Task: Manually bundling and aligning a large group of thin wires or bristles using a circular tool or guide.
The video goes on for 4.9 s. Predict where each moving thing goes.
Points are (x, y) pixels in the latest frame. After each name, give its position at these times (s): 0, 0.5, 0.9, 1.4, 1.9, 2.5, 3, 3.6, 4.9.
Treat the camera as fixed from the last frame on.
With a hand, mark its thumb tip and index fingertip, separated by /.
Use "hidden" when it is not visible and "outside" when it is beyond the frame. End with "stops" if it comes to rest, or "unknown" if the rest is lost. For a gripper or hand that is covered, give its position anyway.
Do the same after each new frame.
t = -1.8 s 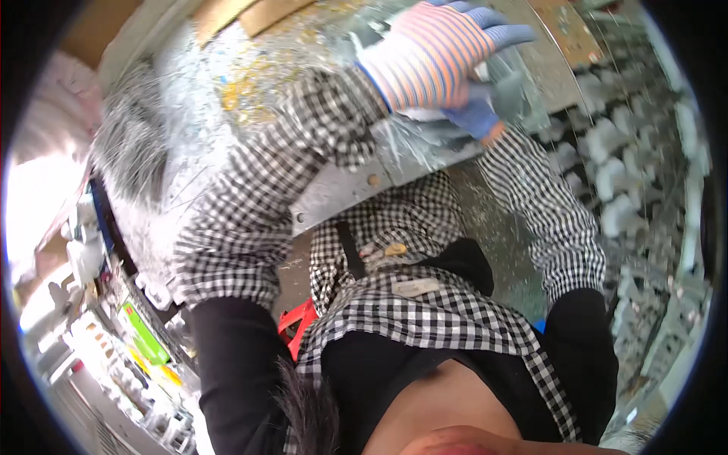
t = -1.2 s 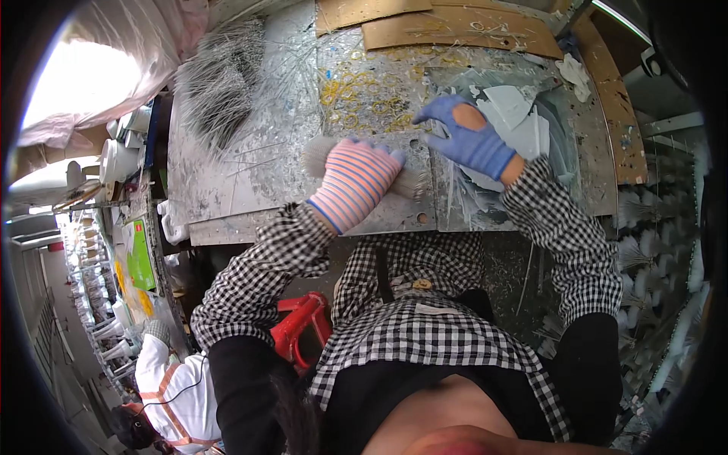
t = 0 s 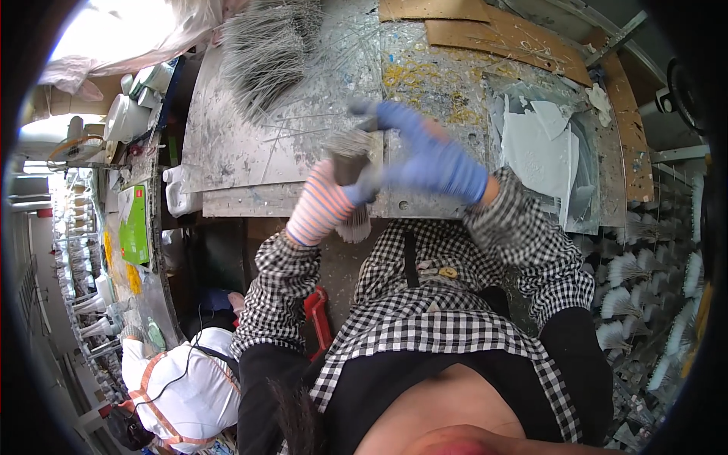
gray wire bundle with yellow rubber band: (351, 180) (352, 209) (346, 221) (296, 249) (335, 252) (341, 248) (337, 250) (337, 253) (425, 167)
left hand: (381, 179)/(380, 166) (380, 228)/(373, 210) (372, 230)/(372, 206) (314, 249)/(314, 231) (316, 247)/(332, 239) (322, 246)/(335, 236) (310, 250)/(329, 237) (305, 250)/(328, 237) (437, 168)/(439, 155)
right hand: (373, 156)/(358, 104) (344, 211)/(319, 170) (349, 194)/(331, 183) (312, 231)/(300, 193) (399, 196)/(400, 188) (399, 197)/(399, 190) (399, 199)/(398, 190) (398, 197)/(397, 189) (444, 180)/(447, 174)

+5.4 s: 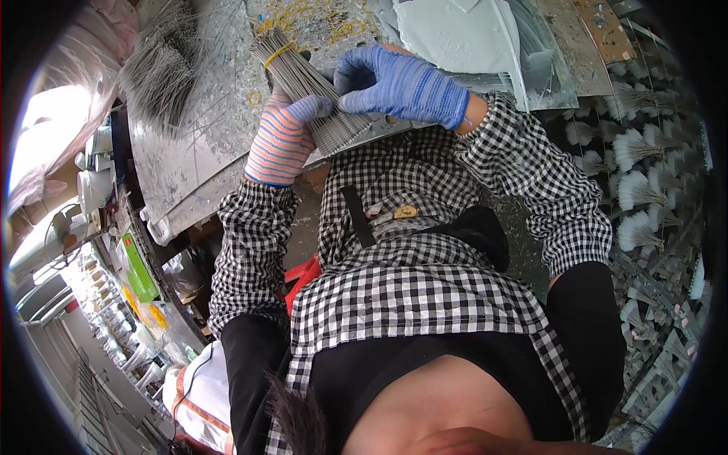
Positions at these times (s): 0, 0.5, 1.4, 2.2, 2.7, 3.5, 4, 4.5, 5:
gray wire bundle with yellow rubber band: (305, 91) (315, 53) (344, 32) (338, 34) (333, 28) (363, 31) (408, 36) hidden hidden
left hand: (323, 103)/(315, 61) (343, 67)/(323, 25) (372, 28)/outside (360, 34)/outside (334, 28)/(329, 9) (347, 14)/outside outside (477, 3)/outside (480, 11)/outside
right hand: (341, 105)/(347, 92) (364, 81)/(360, 57) (390, 60)/(388, 40) (383, 48)/(380, 38) (381, 50)/(379, 37) (408, 34)/(403, 18) (434, 27)/(440, 11) (460, 27)/(453, 20) (462, 24)/(457, 13)

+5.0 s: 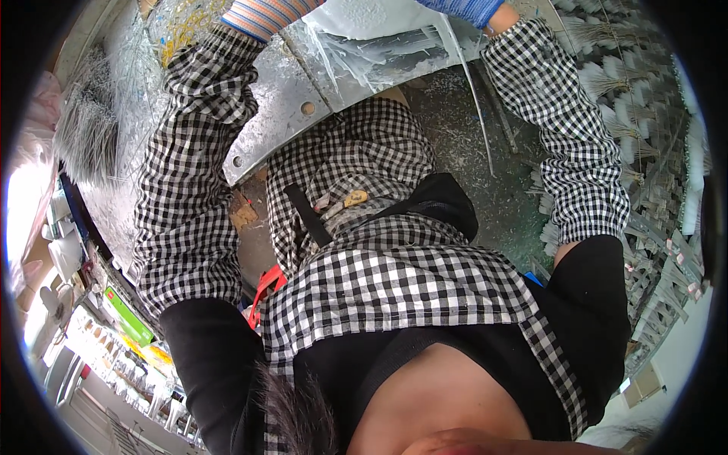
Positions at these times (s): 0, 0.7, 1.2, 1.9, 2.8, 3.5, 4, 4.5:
gray wire bundle with yellow rubber band: hidden hidden (411, 11) (397, 6) (224, 229) (230, 227) (185, 181) outside
left hand: outside outside outside outside (216, 237)/(215, 217) (206, 245)/(211, 227) (220, 165)/(219, 114) outside

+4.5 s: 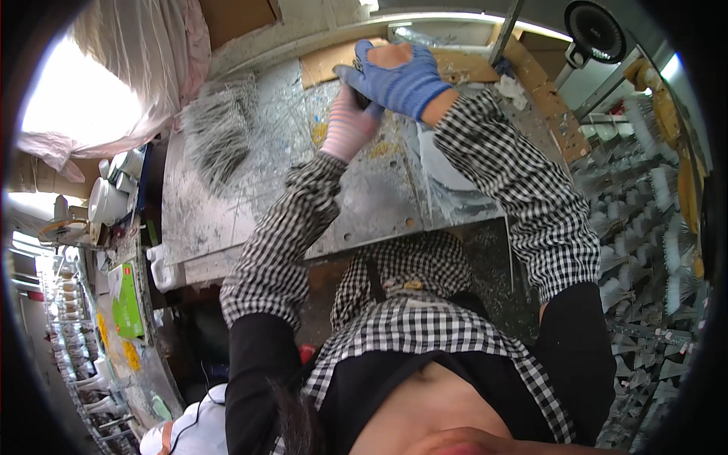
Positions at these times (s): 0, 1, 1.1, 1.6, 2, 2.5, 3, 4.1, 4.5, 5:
gray wire bundle with yellow rubber band: (363, 91) (403, 68) (403, 70) (339, 115) (317, 99) (255, 91) (251, 85) (183, 90) (179, 88) (180, 85)
long thin metal rod: hidden hidden hidden (669, 102) (674, 88) (408, 113) (408, 123) (386, 111) (373, 114) (381, 102)
left hand: (385, 96)/(379, 80) (397, 73)/(403, 61) (414, 78)/(416, 68) (349, 114)/(352, 102) (314, 87)/(318, 80) (247, 71)/(252, 73) (249, 60)/(252, 63) (184, 71)/(172, 72) stops
right hand: (345, 72)/(371, 57) (420, 60)/(440, 44) (517, 58)/(522, 46) (673, 125)/(674, 129) (684, 116)/(685, 106) (577, 212)/(569, 194) (572, 217)/(564, 199) (549, 190)/(540, 172) (537, 169)/(530, 154) (541, 168)/(533, 150)

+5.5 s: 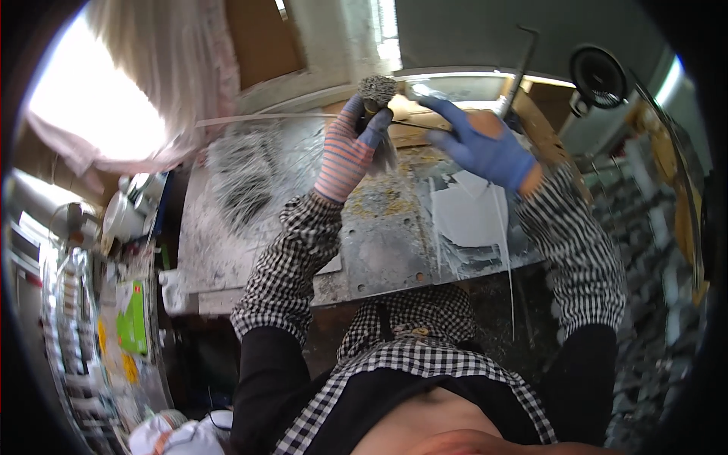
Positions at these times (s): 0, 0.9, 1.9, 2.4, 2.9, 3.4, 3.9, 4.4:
gray wire bundle with yellow rubber band: (379, 116) (470, 67) (488, 43) (491, 50) hidden hidden hidden hidden
long thin metal rod: (392, 122) (399, 73) (400, 16) (393, 18) hidden hidden hidden hidden
left hand: (383, 112)/(381, 89) (312, 119)/(312, 118) (343, 21)/(335, 27) (363, 29)/(366, 16) (345, 263)/(343, 248) (261, 256)/(259, 242) (207, 253)/(208, 254) (259, 274)/(261, 265)
right hand: (438, 138)/(438, 112) (457, 44)/(462, 38) (475, 12)/(484, 8) (488, 14)/(505, 12) unknown

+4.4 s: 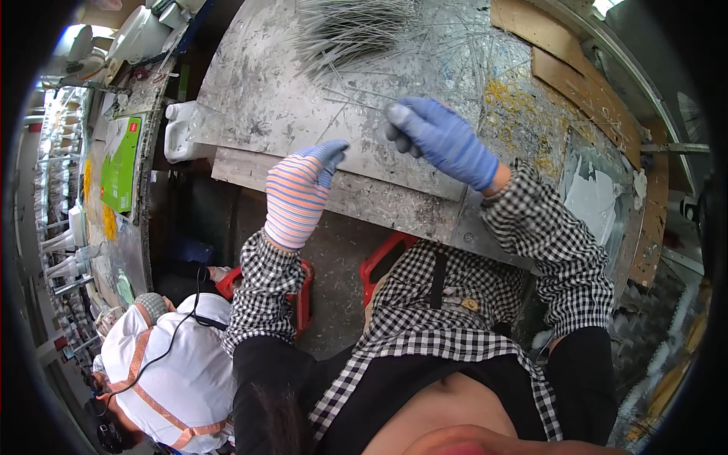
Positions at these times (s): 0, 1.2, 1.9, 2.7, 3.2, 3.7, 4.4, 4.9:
handful of loose gray wires: hidden (369, 66) (370, 131) (392, 173) (471, 84) (517, 185) hidden hidden
left hand: (334, 158)/(342, 144) (352, 64)/(359, 28) (353, 114)/(358, 97) (385, 163)/(395, 151) (462, 130)/(461, 100) (517, 199)/(528, 170) (523, 224)/(533, 186) (540, 213)/(544, 177)
right hand: (391, 109)/(391, 130) (387, 41)/(377, 24) (363, 33)/(363, 29) (352, 65)/(336, 56) (552, 87)/(537, 35) (505, 206)/(535, 159) (500, 268)/(506, 180) (487, 249)/(493, 167)

